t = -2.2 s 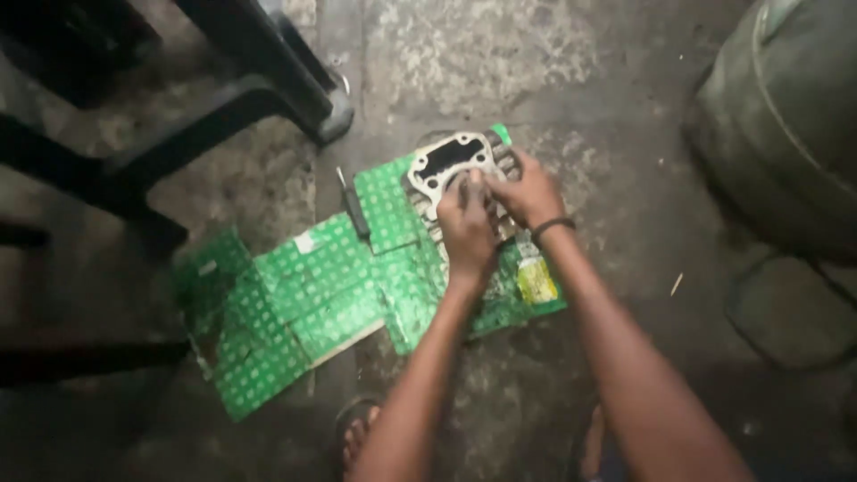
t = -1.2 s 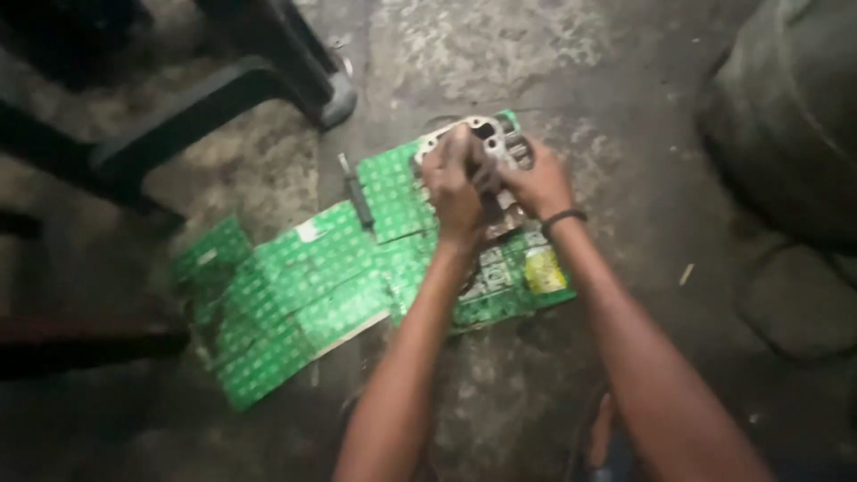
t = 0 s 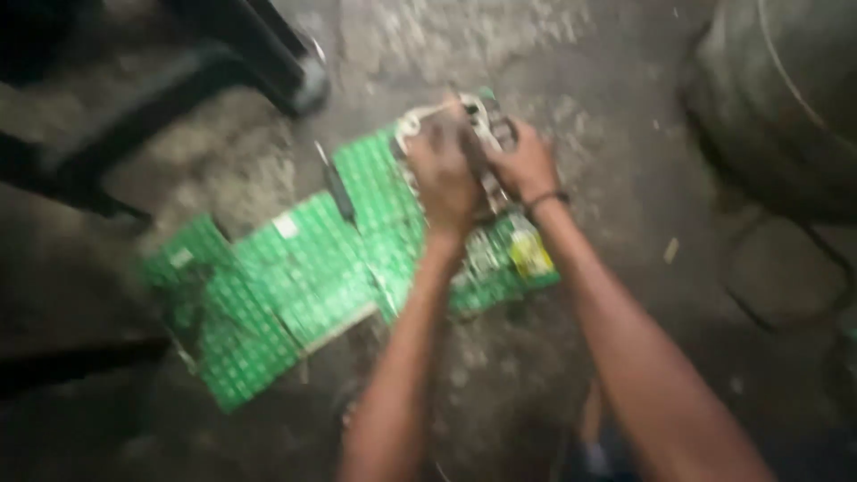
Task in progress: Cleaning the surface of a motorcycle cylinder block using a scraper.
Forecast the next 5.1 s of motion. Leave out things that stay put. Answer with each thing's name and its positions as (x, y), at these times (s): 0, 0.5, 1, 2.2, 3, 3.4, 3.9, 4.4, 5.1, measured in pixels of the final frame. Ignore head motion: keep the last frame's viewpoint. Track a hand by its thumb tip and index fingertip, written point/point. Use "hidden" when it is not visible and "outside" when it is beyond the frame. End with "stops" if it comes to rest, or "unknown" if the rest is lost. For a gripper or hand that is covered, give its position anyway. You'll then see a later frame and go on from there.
finned metal cylinder block: (453, 158) (468, 159) (466, 161) (474, 160) (485, 152) (464, 163) (464, 176) (465, 167) (453, 174)
flat metal scraper blade: (466, 141) (451, 129) (511, 157) (492, 144) (450, 170) (428, 198) (433, 188) (403, 183) (389, 193)
green packet with yellow label: (455, 225) (455, 225) (455, 225) (455, 225) (461, 237) (447, 255) (442, 265) (443, 250) (433, 244)
left hand: (450, 108)/(468, 136) (423, 103)/(444, 131) (503, 128)/(517, 164) (515, 136)/(511, 135) (475, 182)/(464, 180) (441, 205)/(433, 200) (444, 207)/(444, 191) (424, 191)/(419, 188) (408, 201)/(401, 209)
right hand: (481, 148)/(498, 131) (479, 151)/(501, 124) (503, 133)/(494, 124) (506, 133)/(498, 126) (509, 150)/(531, 154) (537, 133)/(625, 147) (461, 154)/(508, 125) (473, 150)/(525, 137) (458, 148)/(502, 113)

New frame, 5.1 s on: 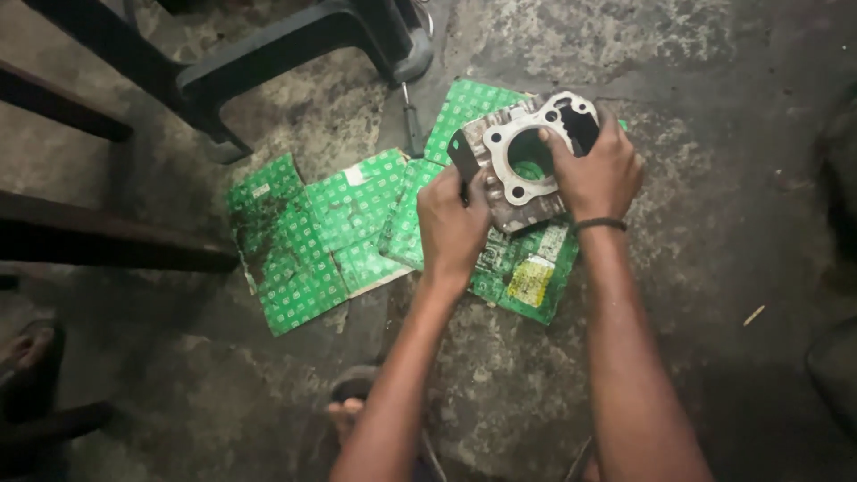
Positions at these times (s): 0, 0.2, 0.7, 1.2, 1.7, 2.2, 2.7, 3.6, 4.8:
flat metal scraper blade: (463, 161) (496, 136) (471, 132) (487, 136) (370, 132) (353, 165) (320, 227) stops
black-handled screwdriver: (412, 126) (412, 126) (412, 126) (412, 126) (412, 126) (382, 136) (377, 167) (408, 176) (407, 172)
green packet with yellow label: (493, 218) (504, 217) (504, 213) (487, 217) (473, 217) (464, 201) stops
left hand: (479, 173)/(471, 179) (499, 157)/(497, 150) (486, 155)/(481, 141) (499, 169)/(490, 157) (406, 153)/(384, 145) (382, 118)/(380, 120) (311, 98)/(344, 126) (396, 135)/(419, 168) (414, 135)/(435, 181)
right hand: (542, 134)/(597, 107) (544, 134)/(596, 118) (555, 141)/(614, 119) (542, 141)/(613, 125) (536, 131)/(595, 124) (548, 107)/(601, 132) (558, 106)/(606, 127) stops

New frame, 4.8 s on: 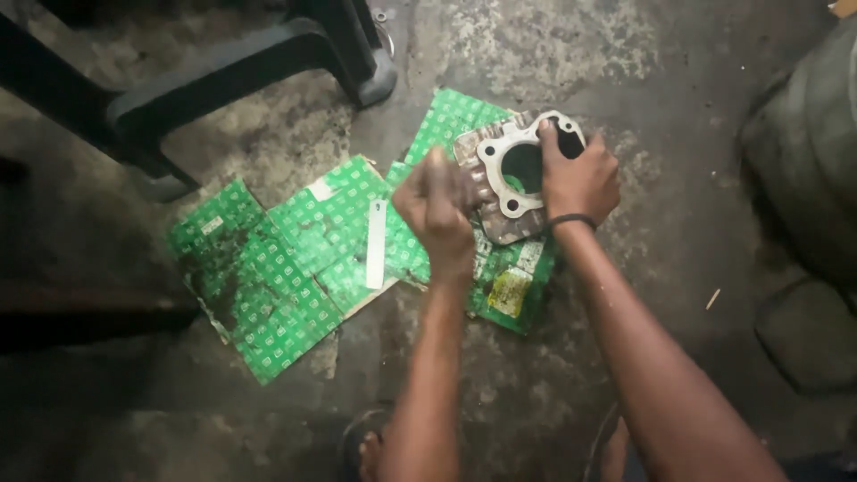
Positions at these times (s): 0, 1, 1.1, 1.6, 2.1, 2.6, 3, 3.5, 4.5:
black-handled screwdriver: (455, 191) (440, 194) (411, 187) (441, 191) (462, 195) (447, 188) (444, 180) (447, 188) (437, 173)
left hand: (436, 156)/(455, 201) (394, 169)/(424, 186) (291, 168)/(347, 216) (379, 184)/(421, 218) (431, 165)/(460, 195) (415, 142)/(431, 189) (424, 144)/(440, 188) (385, 146)/(413, 200) (443, 134)/(458, 170)

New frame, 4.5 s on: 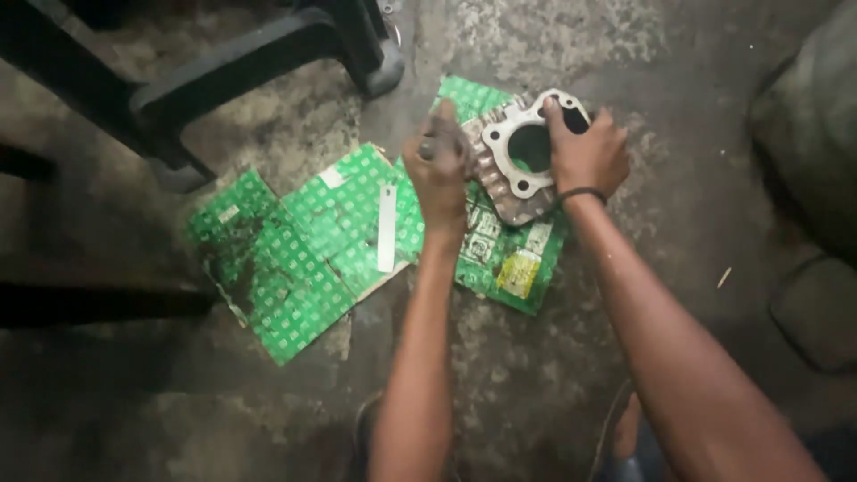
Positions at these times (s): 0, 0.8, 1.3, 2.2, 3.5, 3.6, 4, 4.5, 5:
black-handled screwdriver: (439, 150) (453, 152) (474, 145) (499, 114) (465, 205) (472, 196) (482, 207) stops
left hand: (445, 110)/(460, 147) (402, 113)/(428, 158) (453, 107)/(464, 151) (508, 83)/(521, 124) (478, 205)/(444, 201) (481, 188)/(465, 194) (488, 205)/(466, 211) (489, 224)/(480, 229) (496, 232)/(488, 234)

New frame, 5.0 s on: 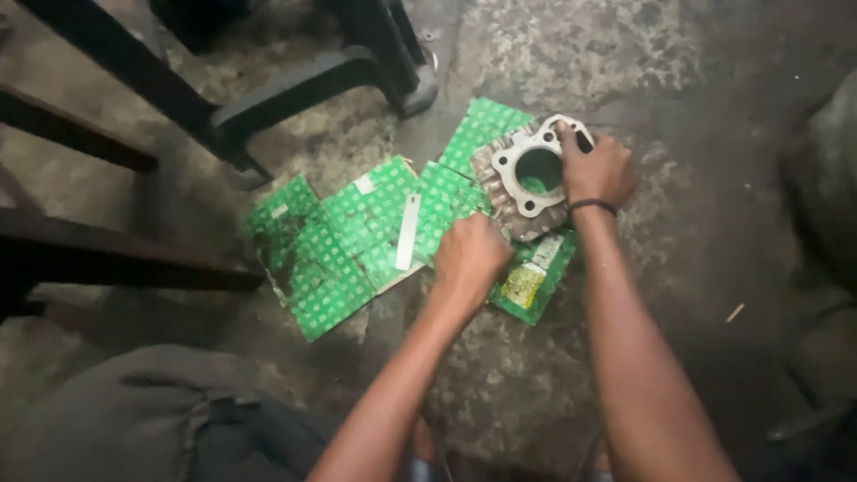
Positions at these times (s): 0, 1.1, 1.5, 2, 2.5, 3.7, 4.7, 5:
black-handled screwdriver: (489, 221) (487, 220) (482, 221) (489, 217) (495, 212) (480, 199) stops
left hand: (493, 242)/(489, 244) (486, 229)/(481, 234) (488, 220)/(476, 238) (501, 235)/(494, 238) (503, 231)/(498, 234) (478, 209)/(468, 211) (481, 203)/(462, 215) (485, 200)/(468, 206)

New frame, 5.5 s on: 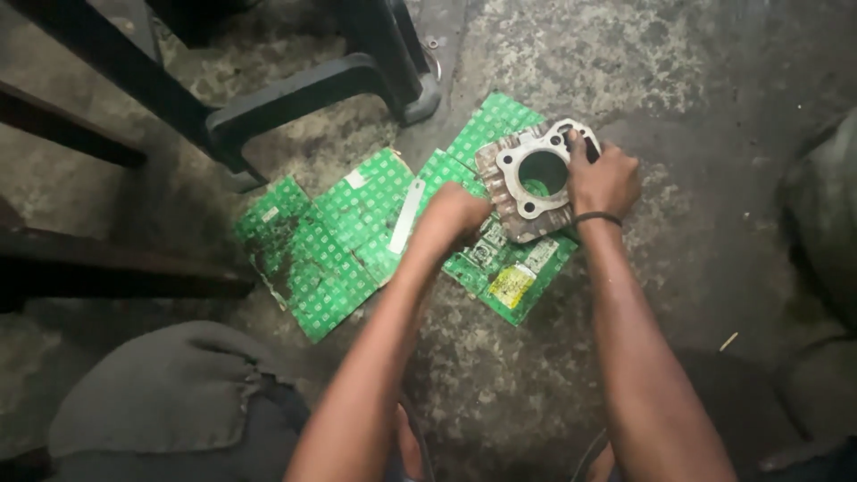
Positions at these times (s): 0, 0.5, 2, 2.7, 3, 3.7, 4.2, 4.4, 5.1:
black-handled screwdriver: (486, 205) (474, 204) (489, 185) (492, 193) (488, 194) (498, 201) (500, 206) (518, 205) (504, 212)
left hand: (482, 207)/(476, 222) (474, 207)/(456, 210) (490, 207)/(490, 201) (493, 202)/(497, 180) (475, 206)/(491, 199) (486, 216)/(490, 212) (486, 220)/(501, 216) (505, 217)/(510, 217) (522, 237)/(522, 232)
right hand: (572, 133)/(596, 149) (574, 131)/(600, 149) (580, 129)/(599, 152) (581, 130)/(601, 150) (577, 129)/(600, 147) (569, 126)/(590, 135) (561, 120)/(583, 122) (555, 119)/(577, 115) (534, 118)/(561, 119)

